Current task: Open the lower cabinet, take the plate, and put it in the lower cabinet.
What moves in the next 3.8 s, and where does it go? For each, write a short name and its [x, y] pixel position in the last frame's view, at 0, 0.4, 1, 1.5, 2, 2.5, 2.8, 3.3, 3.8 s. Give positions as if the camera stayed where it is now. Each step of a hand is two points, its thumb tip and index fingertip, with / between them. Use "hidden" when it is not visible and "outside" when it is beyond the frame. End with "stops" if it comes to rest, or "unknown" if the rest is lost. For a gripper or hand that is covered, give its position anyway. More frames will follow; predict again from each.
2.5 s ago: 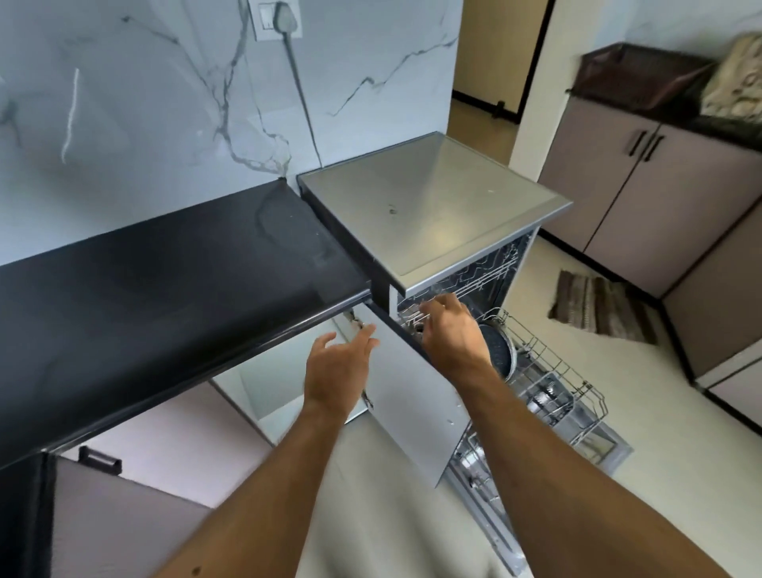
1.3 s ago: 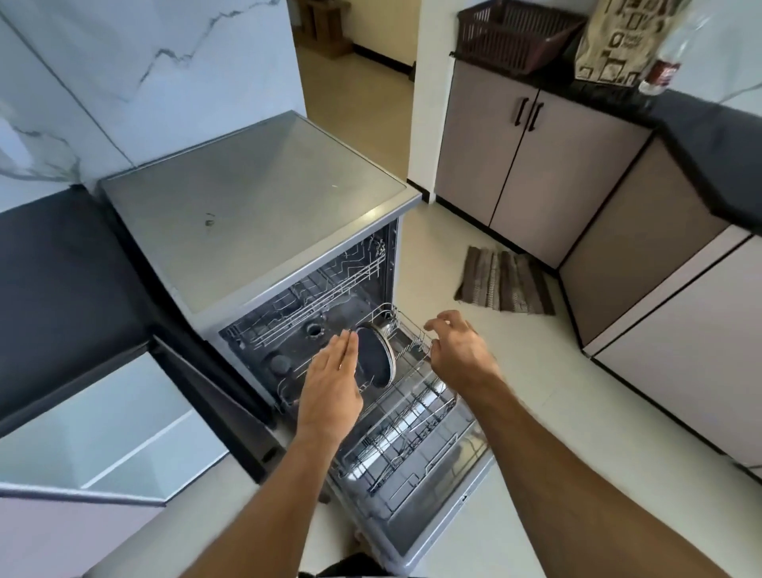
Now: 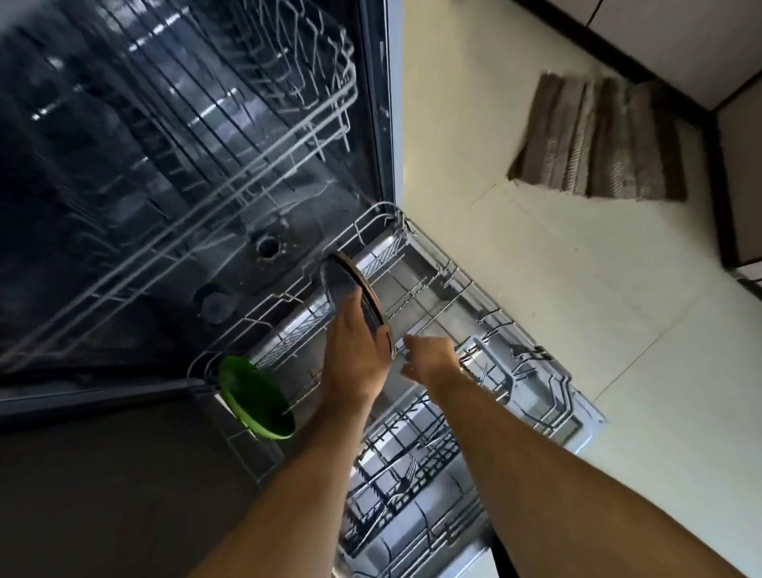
dark speckled plate: [350, 298] [344, 295] [320, 314] [197, 368] outside hidden hidden hidden hidden
tan speckled plate: [367, 292] [357, 289] [342, 313] [302, 364] outside hidden hidden hidden hidden
left hand: [384, 321]/[355, 282] [383, 312]/[366, 313] [356, 344]/[346, 347] [285, 464]/[266, 455] unknown
right hand: [402, 343]/[402, 353] [383, 345]/[380, 352] [368, 373]/[370, 376] [371, 404]/[382, 404] outside/[331, 458] unknown

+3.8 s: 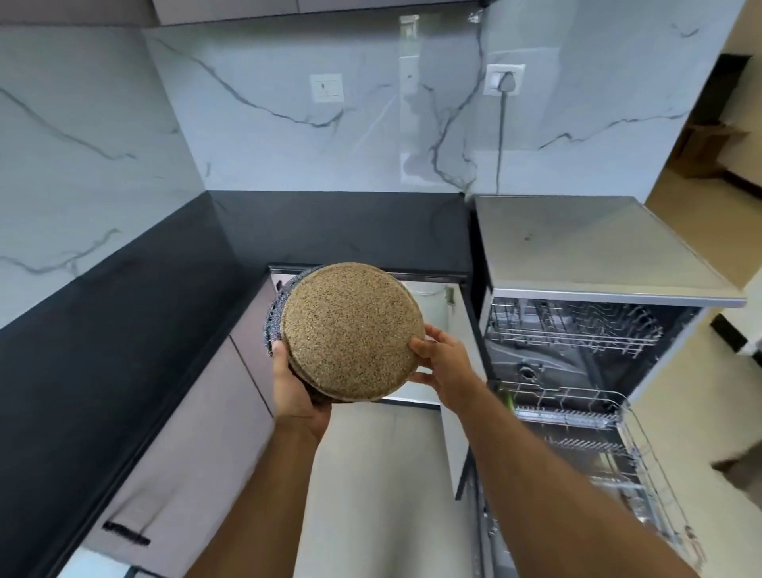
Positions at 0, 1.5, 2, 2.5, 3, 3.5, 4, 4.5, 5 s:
dark speckled plate: [277, 324] [347, 327] [372, 323] [383, 305] [383, 310] stops
tan speckled plate: [354, 331] [394, 325] [412, 327] [417, 312] stops
left hand: [279, 344]/[311, 335] [361, 335]/[360, 336] [385, 335]/[383, 335] [395, 316]/[389, 314] [391, 314]/[373, 321] [388, 316]/[373, 312] [397, 326]/[389, 311] [394, 323]/[386, 311] [391, 319]/[391, 312]
right hand: [411, 346]/[412, 329] [411, 331]/[420, 336] [411, 346]/[419, 344] [415, 327]/[425, 325] [415, 320]/[432, 322] [418, 321]/[435, 322] [412, 322]/[421, 320] [405, 329]/[409, 323] [403, 316]/[414, 304]

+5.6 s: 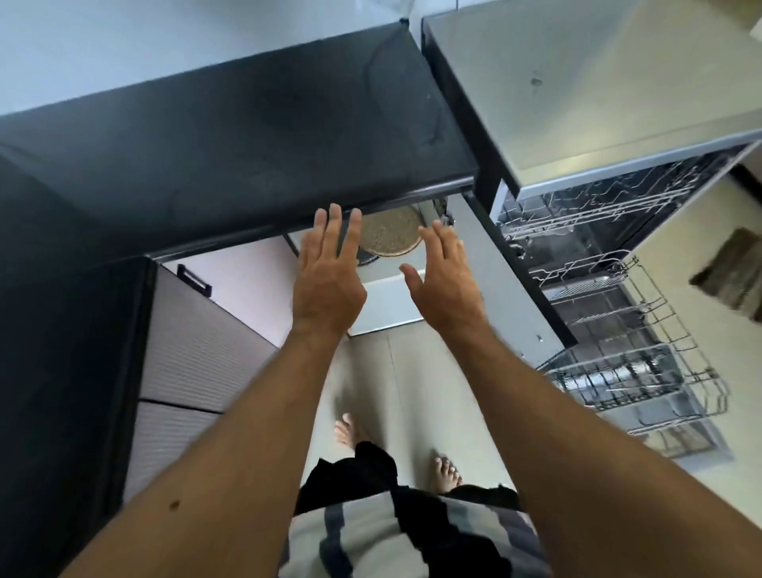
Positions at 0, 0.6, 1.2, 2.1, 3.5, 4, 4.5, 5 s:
green plastic plate: hidden hidden hidden hidden [540, 309] [519, 305] [547, 319] [640, 280]
left hand: [341, 262]/[348, 209] [363, 298]/[340, 234] [504, 344]/[512, 267] [721, 457]/outside [546, 356]/[540, 323] [529, 358]/[518, 332] [541, 348]/[530, 317] [604, 283]/[600, 244]
right hand: [406, 266]/[423, 229] [453, 265]/[486, 219] [630, 330]/[692, 277] outside [553, 322]/[558, 311] [512, 324]/[516, 320] [544, 328]/[549, 332] [633, 288]/[631, 295]

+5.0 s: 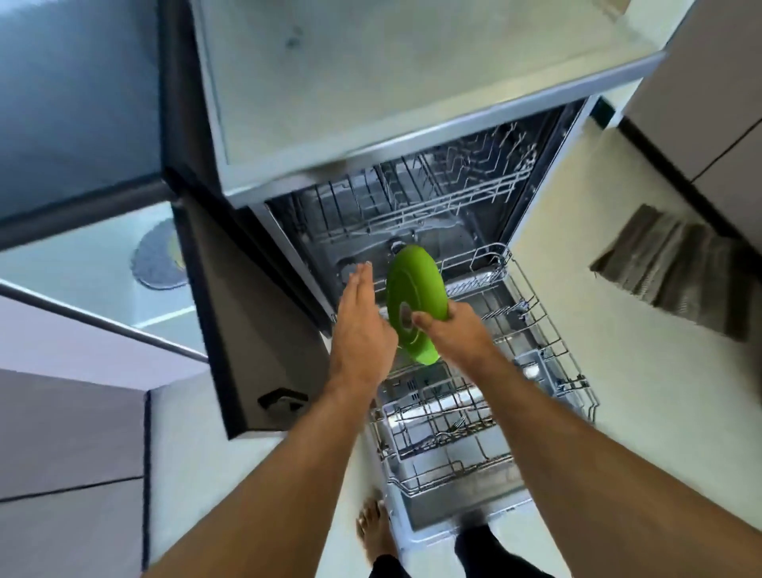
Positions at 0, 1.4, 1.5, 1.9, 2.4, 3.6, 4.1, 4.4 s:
green plastic plate: [417, 304] outside hidden hidden outside [181, 358] [220, 315] [221, 313]
left hand: [373, 311]/[360, 261] outside outside outside outside [197, 375]/[189, 359] [245, 318]/[214, 308] [250, 320]/[211, 308]
right hand: [413, 315]/[418, 321] outside/[271, 463] outside/[176, 527] outside outside [239, 357]/[242, 341] [257, 306]/[258, 305] [258, 303]/[261, 298]

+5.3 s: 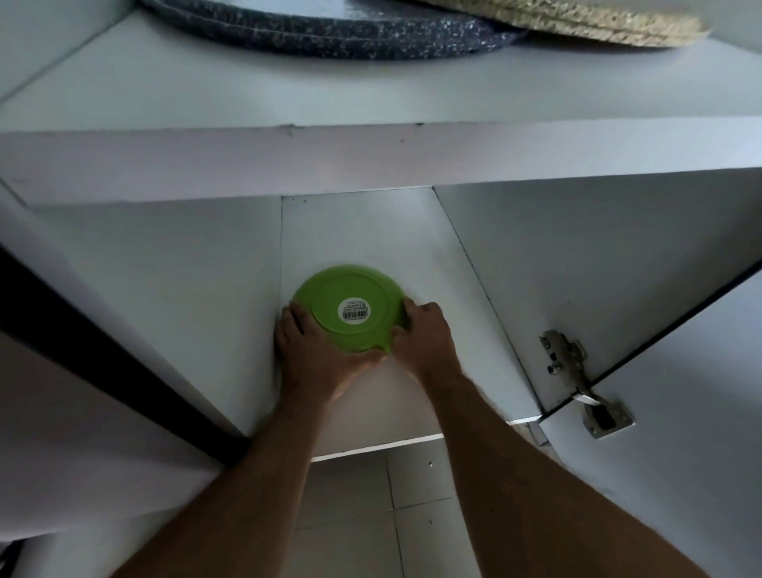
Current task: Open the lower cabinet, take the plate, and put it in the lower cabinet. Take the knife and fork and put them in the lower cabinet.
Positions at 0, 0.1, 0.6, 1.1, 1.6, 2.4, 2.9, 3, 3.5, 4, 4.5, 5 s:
green plastic plate: [350, 309] [346, 304] [330, 278] [325, 252] [342, 259] [342, 259] hidden hidden hidden hidden hidden hidden
left hand: [383, 353]/[289, 304] [374, 347]/[287, 304] [330, 337]/[321, 309] [315, 337]/[303, 292] [321, 336]/[318, 293] [350, 375]/[321, 309] unknown
right hand: [398, 335]/[409, 301] [387, 340]/[402, 296] [355, 325]/[363, 312] [355, 311]/[353, 280] [353, 329]/[352, 305] [409, 346]/[391, 317] unknown

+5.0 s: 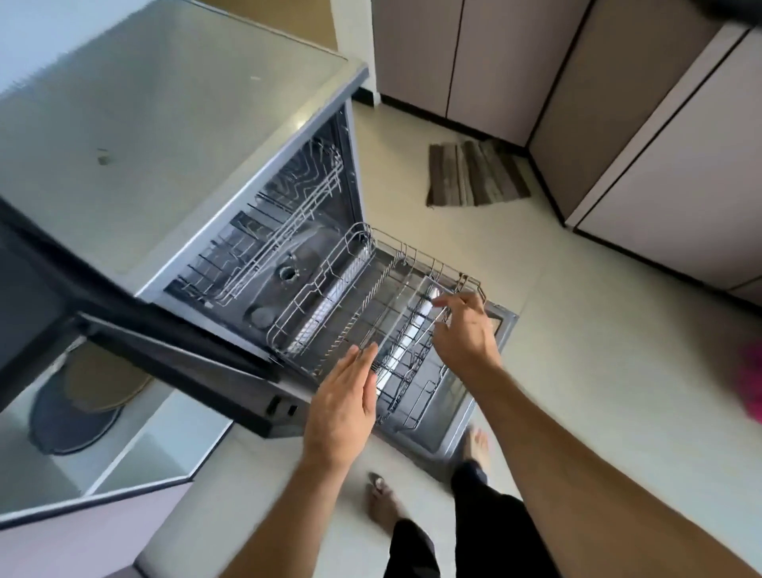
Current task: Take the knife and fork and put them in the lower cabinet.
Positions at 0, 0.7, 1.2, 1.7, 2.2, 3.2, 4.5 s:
steel table knife: hidden hidden hidden hidden [406, 334] [384, 304] [190, 415]
steel table knife: hidden hidden hidden hidden [426, 345] [422, 302] [231, 348]
left hand: [375, 375]/[372, 349] [387, 374]/[389, 358] [390, 376]/[392, 362] [389, 363]/[389, 365] [404, 354]/[401, 339] [382, 314]/[386, 317] [193, 403]/[204, 396]
right hand: [450, 329]/[433, 299] [426, 363]/[417, 350] [419, 354]/[417, 358] [427, 339]/[423, 340] [433, 325]/[430, 329] [422, 309]/[419, 315] [236, 370]/[241, 378]

